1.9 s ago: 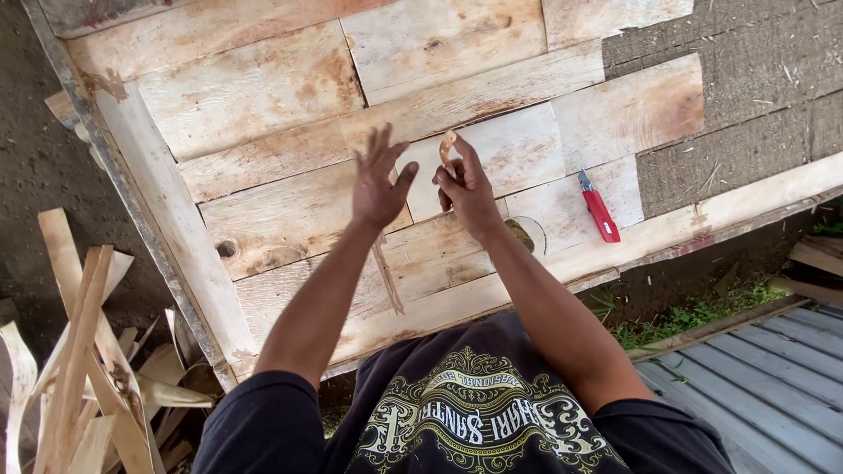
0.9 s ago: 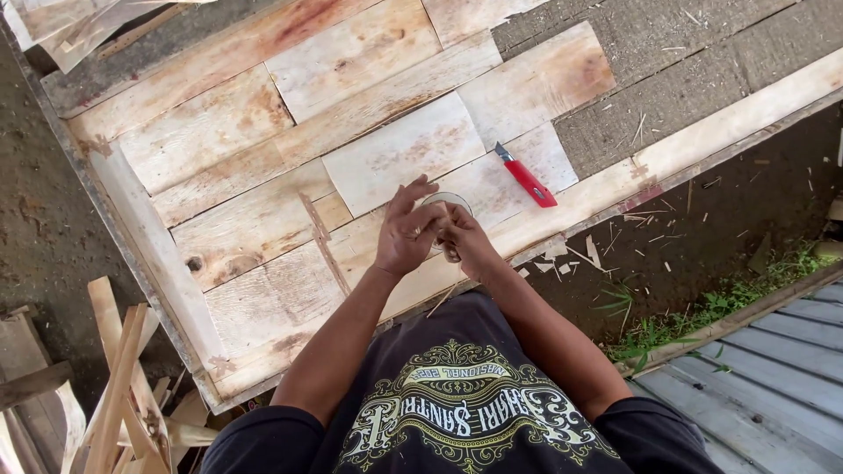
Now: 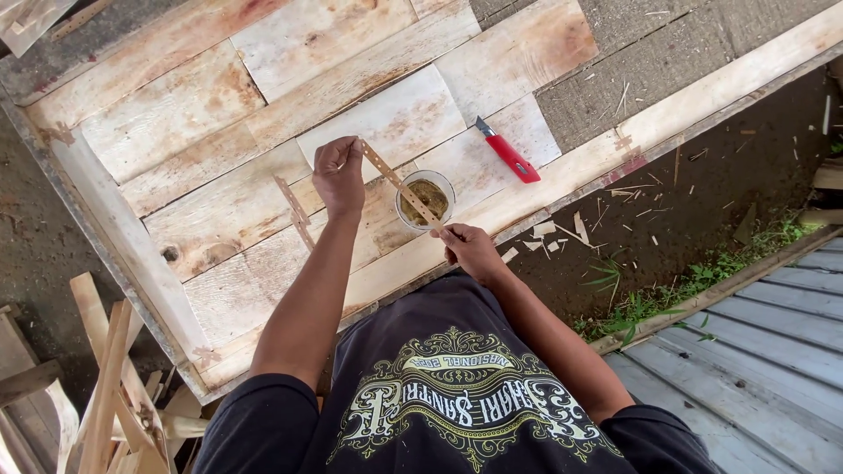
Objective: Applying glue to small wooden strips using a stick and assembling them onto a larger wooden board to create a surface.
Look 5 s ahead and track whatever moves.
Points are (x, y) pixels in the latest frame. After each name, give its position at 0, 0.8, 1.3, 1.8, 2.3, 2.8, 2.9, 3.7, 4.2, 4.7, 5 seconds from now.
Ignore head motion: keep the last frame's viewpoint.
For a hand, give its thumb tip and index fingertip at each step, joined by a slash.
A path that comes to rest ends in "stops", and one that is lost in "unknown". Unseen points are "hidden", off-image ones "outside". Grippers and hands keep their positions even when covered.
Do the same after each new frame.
long thin tan strip: (399, 186) (419, 172) (432, 195) (457, 213) (436, 203) (343, 219) (328, 218) (300, 179) (316, 175) stops
left hand: (358, 142)/(354, 139) (434, 251)/(442, 203) (432, 242)/(446, 202) (437, 234)/(445, 194) (418, 212)/(415, 200) (309, 185)/(314, 184) (288, 177)/(292, 181) (269, 129)/(269, 130) (283, 125)/(283, 125) stops
right hand: (443, 230)/(435, 239) (444, 211)/(450, 226) (450, 218)/(454, 228) (479, 232)/(482, 249) (451, 207)/(450, 222) (362, 249)/(371, 266) (351, 251)/(358, 265) (330, 227)/(338, 239) (344, 222)/(350, 232) stops

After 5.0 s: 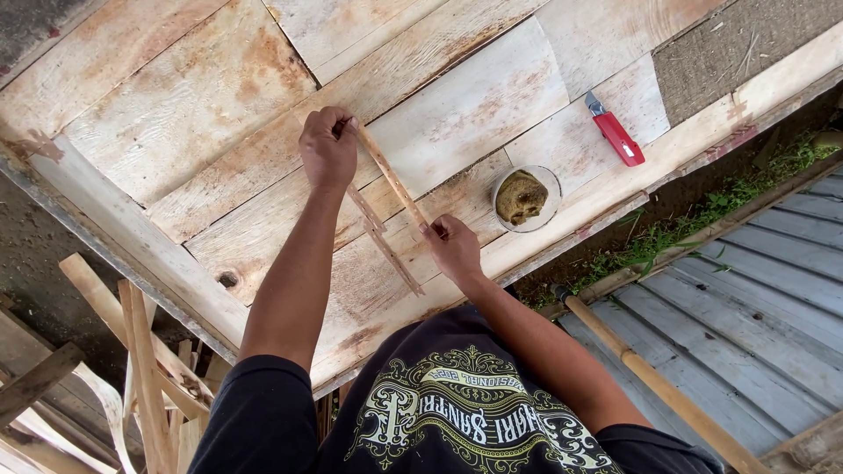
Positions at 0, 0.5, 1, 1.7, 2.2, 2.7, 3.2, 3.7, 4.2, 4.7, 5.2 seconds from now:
long thin tan strip: (391, 176) (391, 176) (391, 177) (400, 190) (411, 194) (398, 189) (385, 170) (385, 170) (387, 170) (395, 183) (395, 178)
left hand: (354, 120)/(352, 123) (355, 122)/(351, 124) (354, 120)/(345, 123) (387, 122)/(359, 86) (447, 140)/(421, 90) (384, 139)/(357, 91) (419, 219)/(414, 181) (419, 249)/(426, 197) (414, 261)/(431, 207) (410, 191)/(378, 137) (402, 173)/(366, 124)

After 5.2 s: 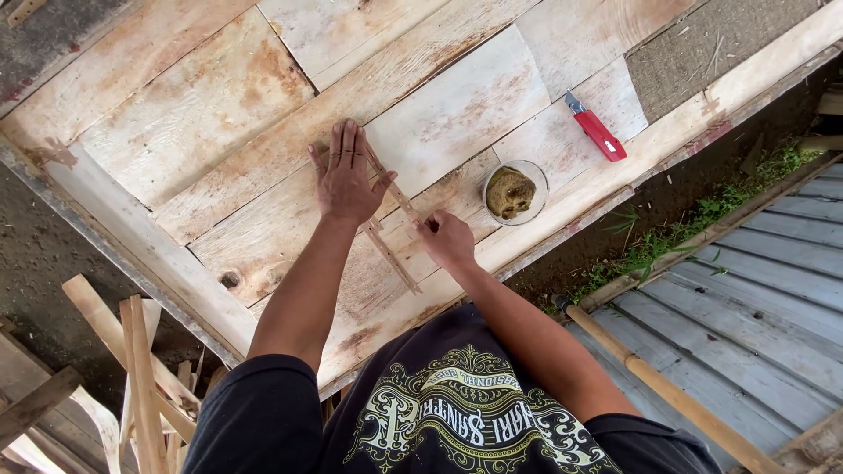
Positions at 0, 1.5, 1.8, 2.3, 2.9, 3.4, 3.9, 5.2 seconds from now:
red utility knife: (597, 129) (597, 129) (597, 129) (597, 129) (600, 129) (514, 118) (424, 201) (440, 201)
left hand: (396, 173)/(360, 128) (392, 192)/(382, 157) (406, 216)/(404, 187) (411, 239)/(413, 211) (467, 197)/(458, 177) (444, 226)/(424, 231) (440, 227)/(420, 237) (432, 233)/(424, 240)
right hand: (415, 227)/(425, 234) (416, 226)/(424, 232) (412, 226)/(424, 234) (421, 230)/(428, 237) (576, 151)/(598, 130) (533, 136)/(518, 114) (443, 213)/(442, 207) (458, 212)/(462, 207)

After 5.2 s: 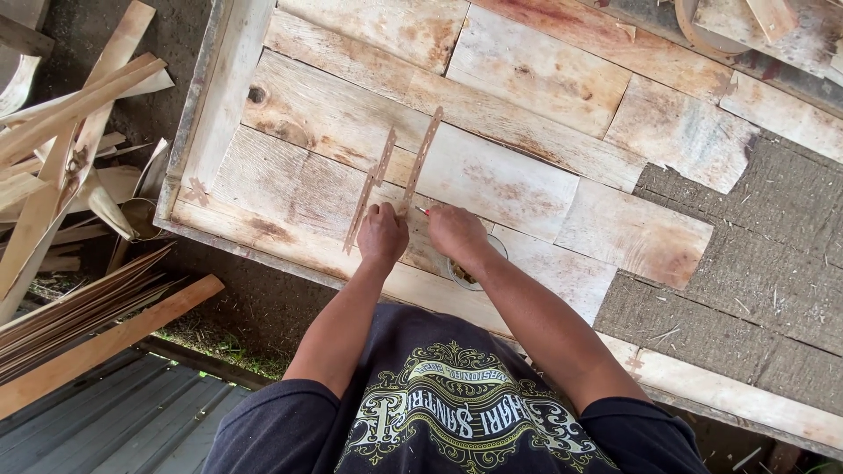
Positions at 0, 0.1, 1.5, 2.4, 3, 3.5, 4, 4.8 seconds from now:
red utility knife: (429, 213) (431, 211) (513, 203) (531, 263) stops
clear cup of brown glue: (472, 265) (472, 265) (472, 265) (463, 254) (395, 233) stops
short thin tan strip: hidden hidden hidden (440, 226) (421, 201) (476, 248) (458, 255) (407, 229)
left hand: (401, 223)/(392, 221) (398, 223)/(391, 222) (407, 228)/(405, 226) (441, 227)/(439, 229) (421, 198)/(424, 200) (478, 243)/(472, 247) (459, 234)/(467, 238) (393, 222)/(398, 210)
right hand: (434, 225)/(438, 229) (434, 222)/(440, 221) (507, 206)/(513, 201) (490, 253)/(490, 248) (471, 238)/(465, 227) (479, 258)/(459, 259) (464, 264)/(461, 270) (417, 249)/(420, 253)

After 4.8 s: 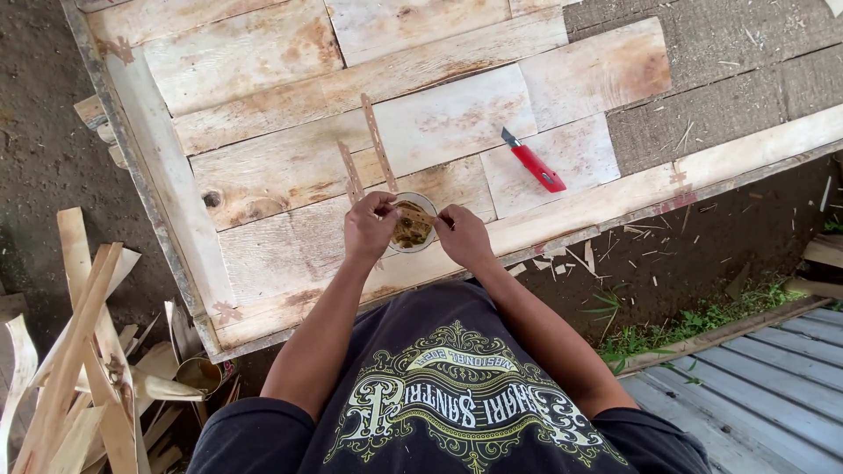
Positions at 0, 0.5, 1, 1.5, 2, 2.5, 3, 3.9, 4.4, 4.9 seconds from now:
short thin tan strip: (415, 211) (406, 213) (410, 212) (407, 213) (405, 214) (407, 215) (413, 221) (506, 212) (493, 216) (494, 216)
left hand: (400, 213)/(396, 200) (407, 216)/(389, 193) (405, 214)/(393, 198) (398, 218)/(386, 203) (392, 217)/(385, 207) (399, 215)/(387, 208) (399, 216)/(386, 209) (477, 224)/(498, 193) (471, 230)/(484, 196) (481, 213)/(490, 184)
right hand: (435, 221)/(439, 223) (422, 215)/(429, 216) (421, 207)/(422, 201) (416, 207)/(415, 203) (418, 206)/(421, 205) (424, 213)/(431, 213) (436, 215)/(441, 216) (514, 225)/(513, 228) (504, 225)/(502, 229) (507, 223)/(508, 221)

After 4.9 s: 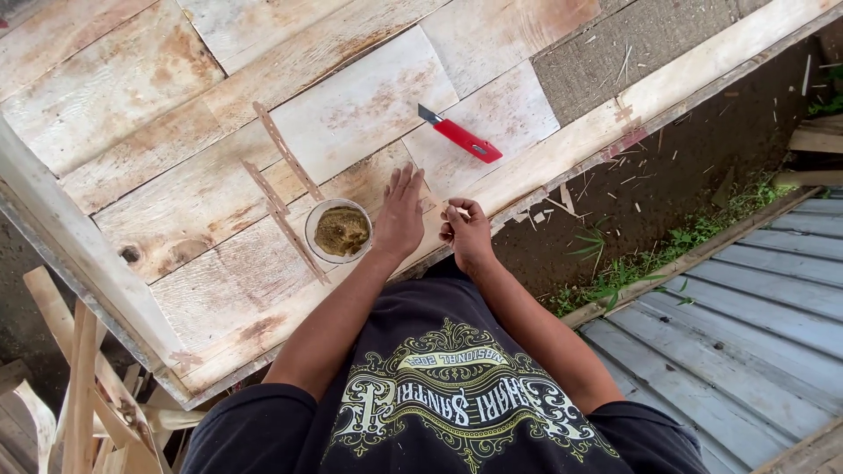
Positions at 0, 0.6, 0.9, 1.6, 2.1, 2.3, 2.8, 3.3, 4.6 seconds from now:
short thin tan strip: (433, 203) (346, 227) (334, 226) (328, 229) (338, 225) (363, 215) (421, 207) (438, 190) (441, 208)
left hand: (418, 203)/(421, 170) (326, 226)/(306, 199) (316, 230)/(297, 206) (316, 235)/(297, 208) (309, 234)/(281, 196) (333, 218)/(309, 169) (401, 199)/(400, 148) (404, 178)/(412, 152) (426, 223)/(439, 190)
right hand: (449, 207)/(450, 204) (363, 221)/(362, 208) (347, 221)/(353, 204) (336, 221)/(356, 195) (358, 197)/(362, 190) (379, 200)/(378, 202) (438, 207)/(440, 212) (452, 201)/(451, 204) (450, 207)/(448, 211)

